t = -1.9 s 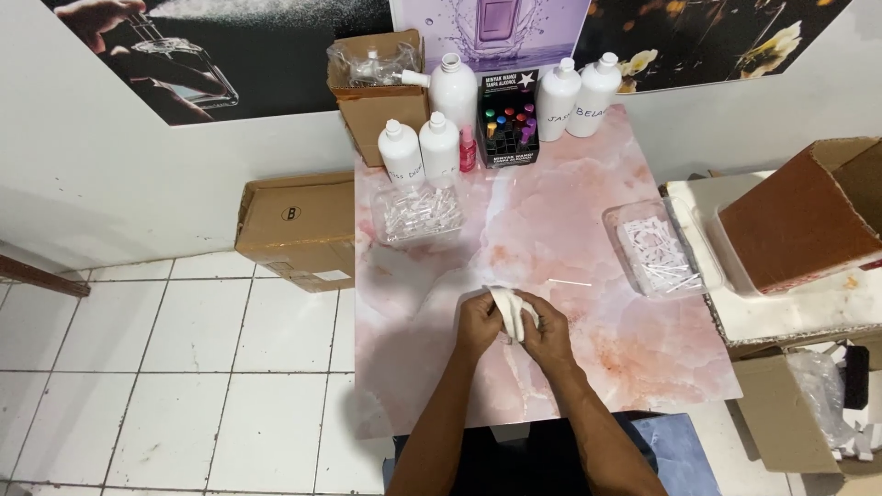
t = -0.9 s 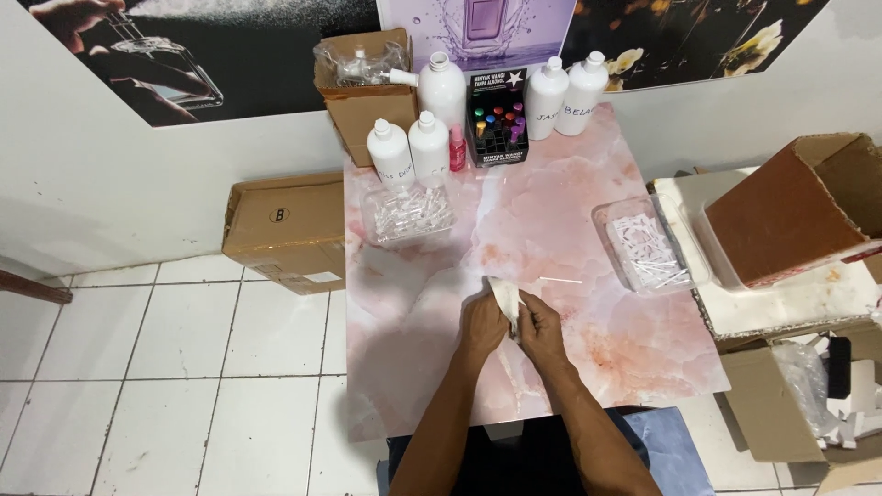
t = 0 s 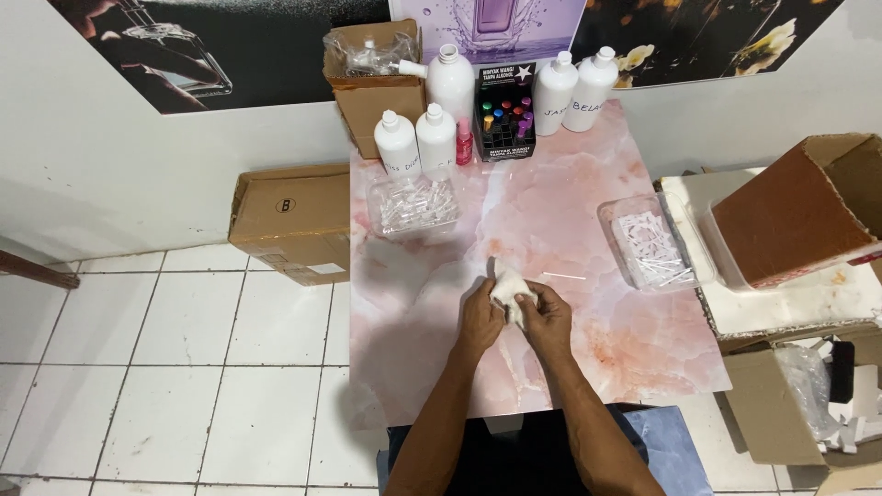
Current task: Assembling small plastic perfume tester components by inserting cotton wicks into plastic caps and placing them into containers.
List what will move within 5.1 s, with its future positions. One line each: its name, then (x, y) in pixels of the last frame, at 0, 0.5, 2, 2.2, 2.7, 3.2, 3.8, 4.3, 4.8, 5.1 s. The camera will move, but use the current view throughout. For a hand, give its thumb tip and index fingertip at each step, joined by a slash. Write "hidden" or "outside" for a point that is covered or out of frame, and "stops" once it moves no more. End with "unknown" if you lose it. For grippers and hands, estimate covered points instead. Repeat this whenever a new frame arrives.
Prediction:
white cloth: (510, 291) (504, 287) (539, 266) (528, 231) (523, 225) stops
thin white cotton stick: (564, 276) (564, 276) (564, 276) (564, 276) (544, 285) (517, 289) (512, 288) (509, 288) stops
left hand: (495, 297)/(500, 291) (496, 287)/(501, 289) (506, 287)/(501, 275) stops
right hand: (517, 296)/(521, 282) (511, 292)/(514, 285) (550, 254)/(544, 253) (553, 244)/(570, 213) (549, 284)/(549, 287) (524, 290)/(525, 294) (521, 288)/(519, 292) (520, 298)/(515, 291) (525, 292)/(522, 289) (512, 298)/(515, 298)

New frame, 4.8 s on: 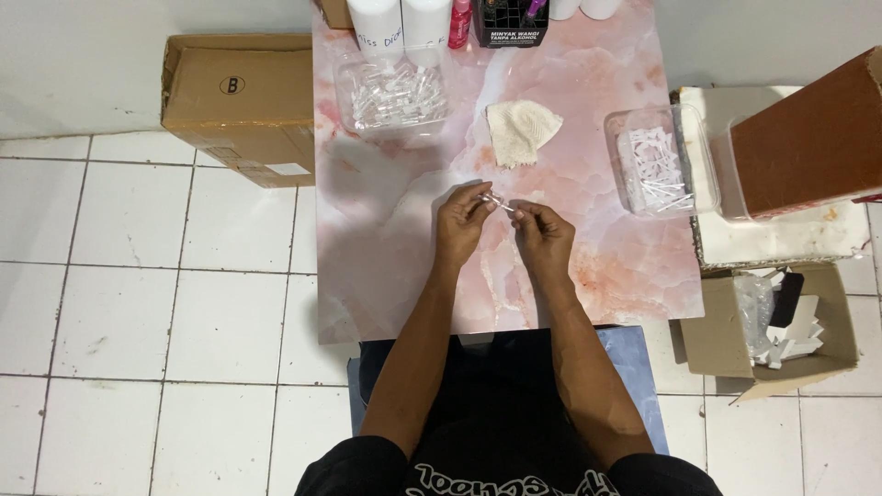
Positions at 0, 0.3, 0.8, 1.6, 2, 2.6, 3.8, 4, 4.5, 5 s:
small clear vial: (488, 198) (490, 203) (496, 205) (508, 201) (506, 201) stops
left hand: (495, 202)/(489, 181) (501, 204)/(492, 185) (503, 211)/(495, 185) (523, 211)/(509, 182) (511, 209)/(506, 188) (502, 201)/(503, 181) (501, 203)/(498, 182) (506, 207)/(499, 185) stops

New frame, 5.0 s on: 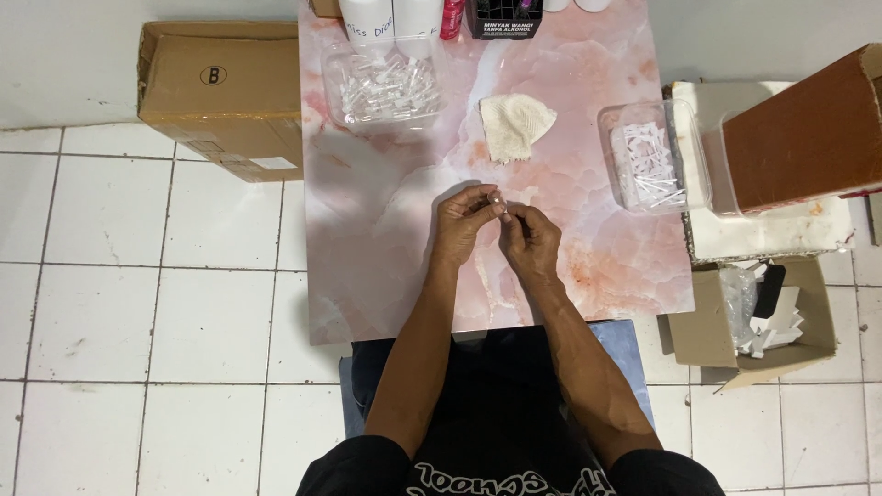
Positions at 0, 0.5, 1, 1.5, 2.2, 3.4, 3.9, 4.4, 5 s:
thin white cotton stick: (500, 205) (499, 203) (501, 201) (500, 200) (522, 205) (510, 206) (511, 201) (515, 204) (521, 208)
left hand: (507, 208)/(496, 186) (508, 208)/(496, 187) (505, 206)/(496, 183) (494, 196)/(494, 178) (508, 191)/(508, 200) (492, 182)/(498, 192) (496, 198)/(505, 181) (505, 211)/(502, 183) (510, 211)/(512, 190)
right hand: (504, 209)/(500, 212) (500, 212)/(498, 214) (505, 206)/(504, 206) (504, 208)/(504, 212) (525, 207)/(524, 206) (511, 212)/(511, 214) (523, 207)/(525, 208) (535, 207)/(538, 202) (532, 209)/(533, 198)

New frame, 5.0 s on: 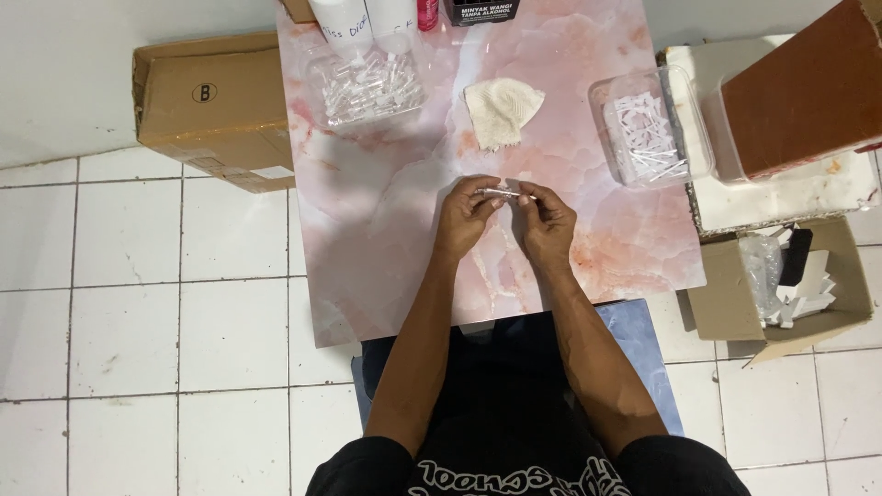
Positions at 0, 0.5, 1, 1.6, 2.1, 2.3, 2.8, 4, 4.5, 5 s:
small clear vial: (491, 193) (509, 205) (507, 196) (503, 191) (490, 198) (492, 203) (484, 197) (490, 200) stops
thin white cotton stick: (509, 194) (526, 196) (524, 190) (513, 189) (499, 207) (501, 212) (511, 209) (505, 204) (508, 211) (512, 206)
left hand: (498, 198)/(498, 177) (516, 208)/(512, 190) (506, 200)/(506, 185) (498, 194)/(500, 185) (494, 198)/(484, 177) (494, 198)/(485, 182) (486, 197)/(483, 182) (495, 204)/(494, 185) (492, 202)/(492, 190) (488, 198)/(489, 190)
right hand: (520, 195)/(520, 183) (532, 183)/(535, 177) (535, 178)/(537, 178) (526, 184)/(535, 181) (496, 213)/(498, 211) (494, 218)/(500, 213) (524, 213)/(519, 212) (516, 208)/(513, 206) (520, 210)/(513, 213) (526, 212)/(521, 211)

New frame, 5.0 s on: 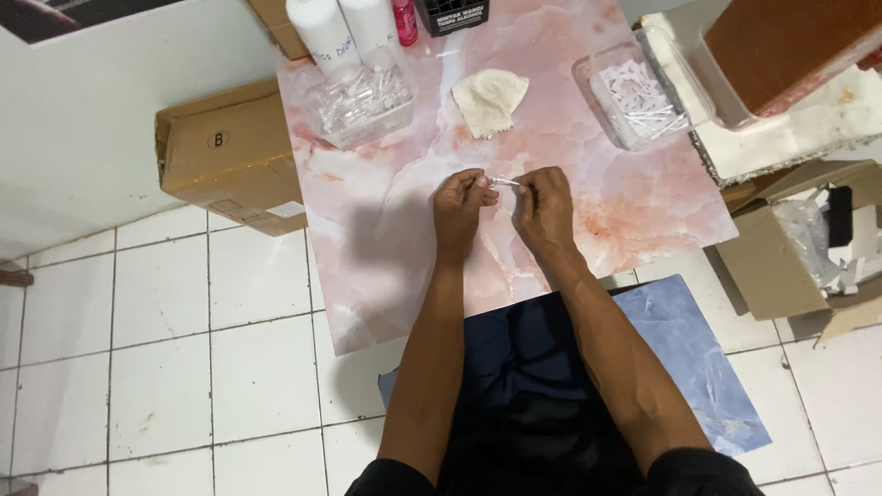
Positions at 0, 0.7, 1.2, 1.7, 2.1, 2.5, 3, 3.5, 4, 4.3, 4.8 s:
small clear vial: (489, 182) (504, 187) (495, 186) (489, 182) (488, 183) (466, 173) (466, 173) (478, 179) (490, 190) (494, 184) (490, 183)
thin white cotton stick: (506, 182) (542, 169) (502, 183) (495, 179) (495, 183) (517, 171) (517, 165) (515, 162) (524, 157) stops
left hand: (481, 179)/(482, 174) (502, 192)/(499, 179) (494, 187)/(490, 176) (490, 188)/(485, 168) (493, 188)/(485, 167) (474, 177)/(463, 165) (466, 176)/(462, 157) (487, 183)/(475, 168) (498, 194)/(492, 180) stops
right hand: (521, 185)/(516, 185) (536, 176)/(551, 154) (510, 188)/(506, 186) (509, 189)/(504, 185) (509, 182)/(506, 187) (529, 181)/(523, 181) (522, 181)/(520, 181) (522, 180)/(522, 174) (522, 176)/(526, 174) (519, 180)/(522, 177) (518, 183)/(521, 178)

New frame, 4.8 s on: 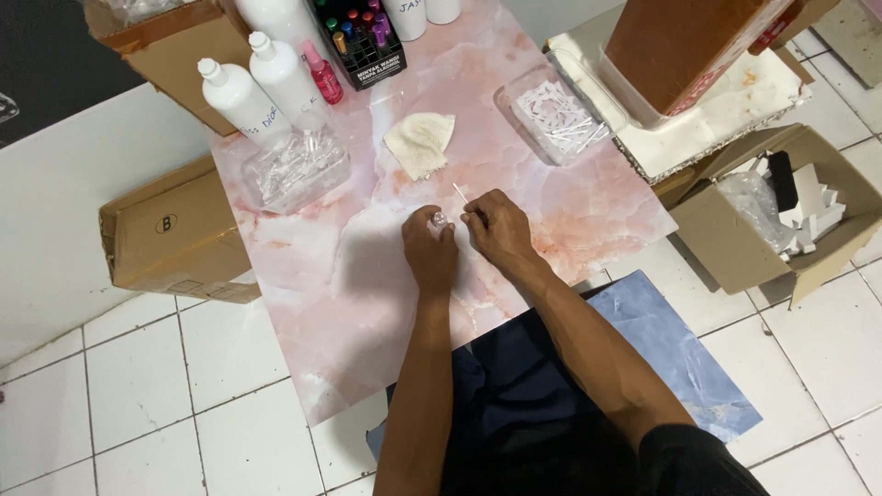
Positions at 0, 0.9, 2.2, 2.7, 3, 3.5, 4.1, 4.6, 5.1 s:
small clear vial: (438, 220) hidden hidden (434, 221) (436, 221) (426, 227) (426, 225) (427, 227) (421, 205)
thin white cotton stick: (460, 194) hidden (439, 186) stops
tiny plastic cap: hidden hidden (541, 114) (443, 196) (438, 202) (420, 215) (421, 212) (424, 216) (430, 206)
left hand: (449, 227)/(438, 213) (524, 122)/(526, 118) (472, 110)/(472, 102) (439, 224)/(411, 198) (448, 222)/(431, 203) (437, 222)/(428, 205) (438, 223)/(433, 217) (435, 220)/(432, 220) (434, 215)/(412, 194)
right hand: (465, 217)/(467, 211) (562, 107)/(558, 101) (543, 110)/(541, 90) (441, 197)/(444, 186) (437, 205)/(440, 194) (423, 214)/(422, 211) (426, 211)/(422, 211) (431, 212)/(426, 213) (440, 202)/(426, 186)

